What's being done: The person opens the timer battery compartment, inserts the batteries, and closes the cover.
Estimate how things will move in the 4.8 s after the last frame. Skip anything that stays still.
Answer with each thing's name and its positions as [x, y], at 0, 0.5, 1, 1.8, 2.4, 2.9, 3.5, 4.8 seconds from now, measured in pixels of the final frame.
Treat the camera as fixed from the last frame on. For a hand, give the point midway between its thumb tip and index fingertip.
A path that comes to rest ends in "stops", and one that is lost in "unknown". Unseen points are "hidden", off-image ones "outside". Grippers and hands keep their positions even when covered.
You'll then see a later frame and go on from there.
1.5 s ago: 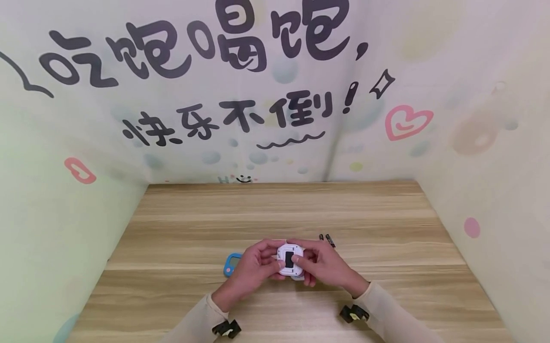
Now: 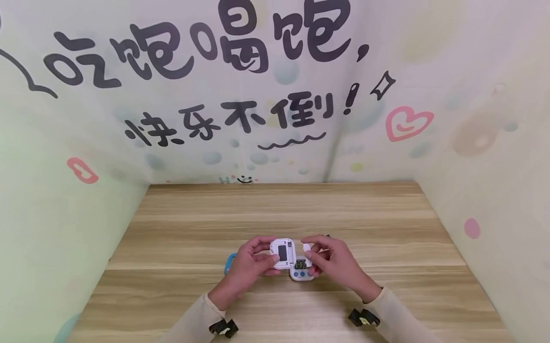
white battery cover: [308, 253] [323, 266] [331, 279] stops
black AAA battery: [330, 240] [330, 240] [330, 240] [330, 240] [330, 240] [330, 240] [334, 241] [311, 242]
right hand: [301, 248] [318, 261] [325, 275] [325, 267] [328, 242] [325, 242] [329, 244] [309, 244]

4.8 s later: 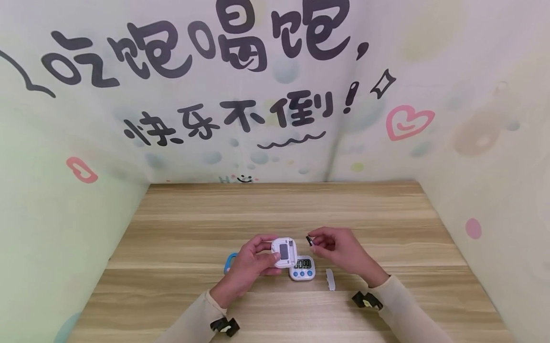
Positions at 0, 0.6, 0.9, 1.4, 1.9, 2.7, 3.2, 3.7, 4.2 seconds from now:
black AAA battery: [310, 242] [294, 248] [293, 251] [292, 253] [294, 253] [294, 255] [295, 257] [292, 255] [288, 255]
right hand: [309, 244] [296, 254] [292, 257] [291, 257] [290, 252] [290, 256] [291, 258] [294, 251] [315, 254]

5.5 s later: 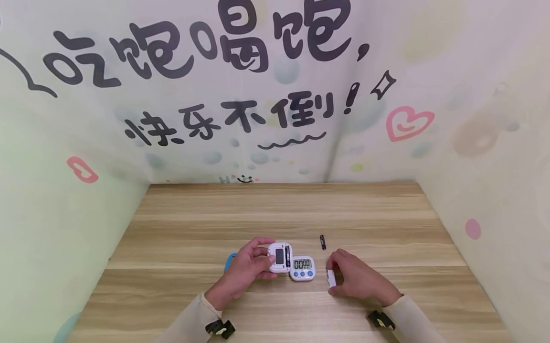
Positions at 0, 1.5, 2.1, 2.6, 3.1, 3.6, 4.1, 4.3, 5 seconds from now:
white battery cover: [331, 278] [303, 257] [299, 257] [297, 259] [299, 259] [299, 260] [295, 253] stops
left hand: [274, 251] [278, 250] [282, 251] [283, 252] [284, 252] [285, 253] [281, 247] stops
right hand: [327, 282] [301, 252] [296, 253] [296, 255] [296, 255] [296, 256] [293, 255] stops

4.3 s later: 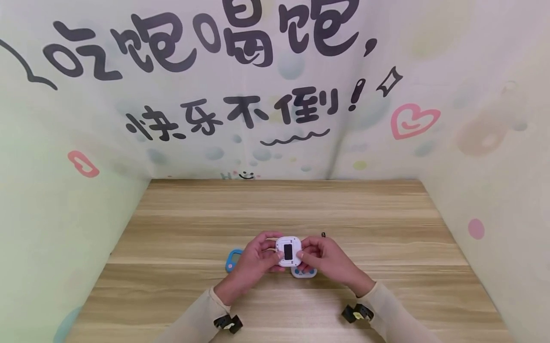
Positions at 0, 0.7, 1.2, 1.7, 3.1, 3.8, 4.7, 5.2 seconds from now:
white digital timer: [289, 252] [290, 250] [283, 250] [285, 249] [273, 259] [274, 264] [278, 271] [278, 271]
left hand: [282, 244] [282, 244] [282, 244] [280, 243] [270, 260] [271, 266] [248, 257] [235, 259]
right hand: [295, 252] [294, 249] [287, 253] [287, 251] [276, 259] [277, 265] [257, 255] [242, 261]

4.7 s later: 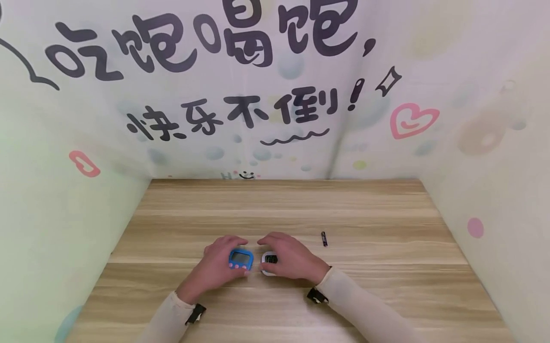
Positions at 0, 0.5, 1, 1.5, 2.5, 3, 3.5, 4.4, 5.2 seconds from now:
blue digital timer: [241, 259] [240, 261] [239, 261] [247, 255] [290, 248] [296, 249] [296, 247] [293, 248] [290, 248]
left hand: [248, 256] [235, 258] [235, 261] [244, 254] [285, 250] [290, 250] [287, 243] [286, 246] [285, 248]
right hand: [258, 254] [242, 260] [241, 262] [249, 254] [293, 248] [300, 248] [299, 247] [297, 251] [294, 248]

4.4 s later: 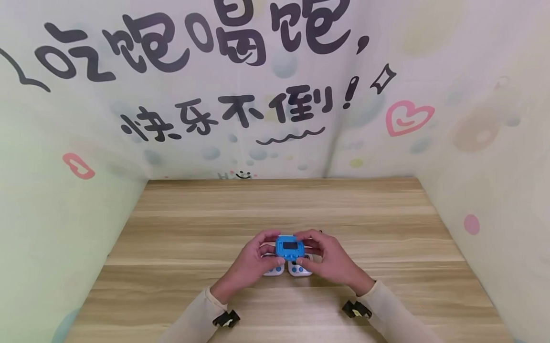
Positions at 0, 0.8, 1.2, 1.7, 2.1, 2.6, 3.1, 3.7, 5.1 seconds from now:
blue digital timer: [290, 248] [286, 248] [286, 246] [289, 252] [289, 253] [288, 252] [290, 254] [289, 254] [278, 248]
blue battery cover: [290, 256] [287, 257] [293, 254] [298, 252] [299, 253] [298, 251] [299, 253] [301, 254] [327, 261]
right hand: [294, 250] [291, 248] [292, 247] [289, 252] [289, 254] [292, 247] [295, 258] [294, 258] [324, 257]

